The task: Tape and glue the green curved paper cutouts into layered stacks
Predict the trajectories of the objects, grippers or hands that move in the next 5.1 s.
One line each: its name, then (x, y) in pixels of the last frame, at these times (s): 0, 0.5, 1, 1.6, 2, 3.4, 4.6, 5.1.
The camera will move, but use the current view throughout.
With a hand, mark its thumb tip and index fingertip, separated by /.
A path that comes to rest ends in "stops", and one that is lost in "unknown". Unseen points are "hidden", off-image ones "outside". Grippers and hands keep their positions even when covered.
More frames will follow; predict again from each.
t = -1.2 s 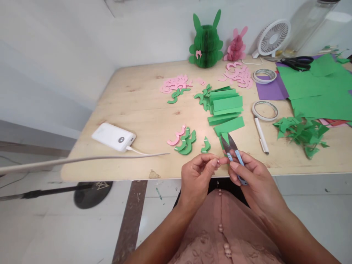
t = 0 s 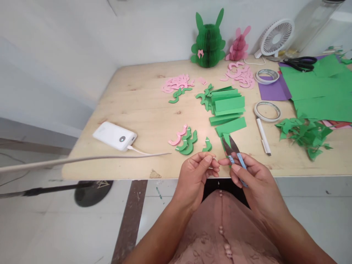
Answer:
tiny white tape piece: (213, 158) hidden hidden (208, 155) (214, 161) (218, 164) stops
left hand: (216, 156)/(215, 161) (219, 159)/(216, 158) (215, 156)/(213, 159) (208, 153)/(210, 156) (215, 160)/(217, 162) (220, 163)/(224, 166) (221, 161)/(221, 164) (219, 164)/(223, 165)
right hand: (232, 163)/(229, 157) (230, 163)/(227, 157) (227, 162)/(227, 155) (230, 158)/(230, 155) (222, 162)/(223, 161) (221, 163)/(223, 164) (225, 162)/(224, 159) (224, 161)/(224, 160)

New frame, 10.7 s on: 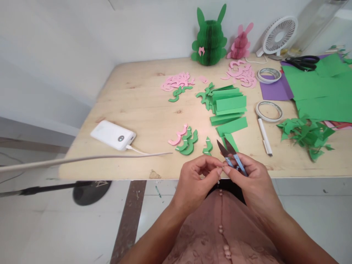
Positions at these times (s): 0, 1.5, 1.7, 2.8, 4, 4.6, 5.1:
blue-handled thread snips: (232, 157) (231, 157) (231, 156) (273, 158) (282, 150) (280, 143) (283, 143)
tiny white tape piece: (222, 168) (221, 166) (212, 164) hidden hidden hidden hidden
left hand: (223, 170)/(224, 169) (219, 168)/(224, 167) (210, 169)/(212, 168) (173, 179)/(176, 178) (181, 181)/(185, 182) (178, 197)/(185, 189) (184, 171)/(188, 174)
right hand: (223, 165)/(223, 165) (224, 165)/(221, 160) (225, 165)/(222, 162) (272, 158)/(268, 160) (276, 152)/(276, 150) (273, 144)/(274, 144) (278, 144)/(277, 145)

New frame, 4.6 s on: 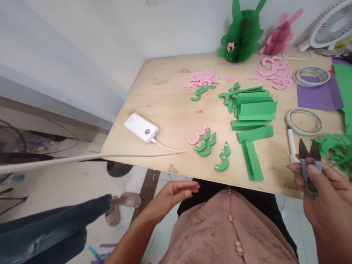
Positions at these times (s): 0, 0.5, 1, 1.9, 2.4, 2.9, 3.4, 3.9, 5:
blue-handled thread snips: (310, 164) (314, 165) (343, 165) (339, 142) (295, 129) outside (347, 158) (324, 150) (308, 147)
white double-sided tape roll: (304, 122) (304, 122) (304, 122) (304, 122) (301, 122) (305, 131) (293, 157) (278, 152) (272, 137)
left hand: (191, 194)/(197, 187) (200, 173)/(202, 176) (211, 168)/(216, 164) (218, 161)/(224, 158) (219, 161)/(224, 158) (220, 150)/(227, 149) (268, 155)/(266, 139) (256, 149)/(253, 137) (251, 145)/(244, 135)
right hand: (300, 165)/(302, 164) (308, 165)/(305, 165) (328, 167)/(324, 166) (335, 145)/(324, 146) (298, 133)/(293, 133) (334, 143)/(328, 148) (328, 168)/(313, 163) (310, 158)/(293, 154) (283, 153)/(277, 149)

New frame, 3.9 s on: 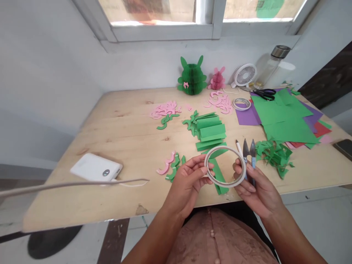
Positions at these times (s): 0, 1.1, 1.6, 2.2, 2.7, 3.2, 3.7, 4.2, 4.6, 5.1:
blue-handled thread snips: (250, 158) (241, 159) (244, 161) (250, 150) (234, 159) (234, 159) (242, 164) (229, 169) (229, 168) (234, 166)
white double-sided tape roll: (225, 166) (221, 156) (227, 167) (219, 168) (216, 162) (216, 162) (212, 160) (208, 158) stops
left hand: (211, 167)/(209, 157) (210, 164)/(205, 156) (206, 166)/(200, 154) (215, 175)/(216, 174) (218, 179)/(220, 176) (219, 178)/(220, 178) (214, 175)/(214, 175) stops
right hand: (244, 166)/(236, 165) (228, 167)/(226, 163) (234, 171)/(228, 170) (241, 152)/(237, 151) (227, 164)/(226, 172) (227, 165)/(225, 167) (229, 171)/(227, 166) (222, 171)/(220, 166) (221, 170)/(220, 168) (222, 169)/(224, 167)

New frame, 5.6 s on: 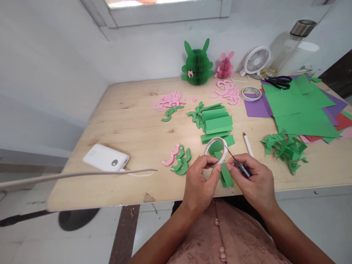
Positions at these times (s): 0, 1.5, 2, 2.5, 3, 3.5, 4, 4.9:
blue-handled thread snips: (238, 163) (231, 161) (229, 162) (229, 162) (229, 162) (228, 162) (228, 162) (237, 159)
white double-sided tape roll: (216, 153) (209, 158) (208, 158) (208, 158) (208, 159) (209, 160) (209, 159) (213, 160)
left hand: (219, 165)/(219, 165) (215, 155)/(216, 156) (214, 155)/(215, 156) (214, 155)/(216, 156) (214, 156)/(215, 157) (215, 156)/(216, 157) (215, 156)/(216, 157) (215, 159)/(215, 155)
right hand: (228, 164)/(228, 166) (230, 166)/(224, 162) (227, 165)/(221, 162) (227, 166)/(221, 161) (227, 166)/(221, 162) (227, 166)/(220, 163) (227, 165)/(221, 162) (234, 164)/(228, 159)

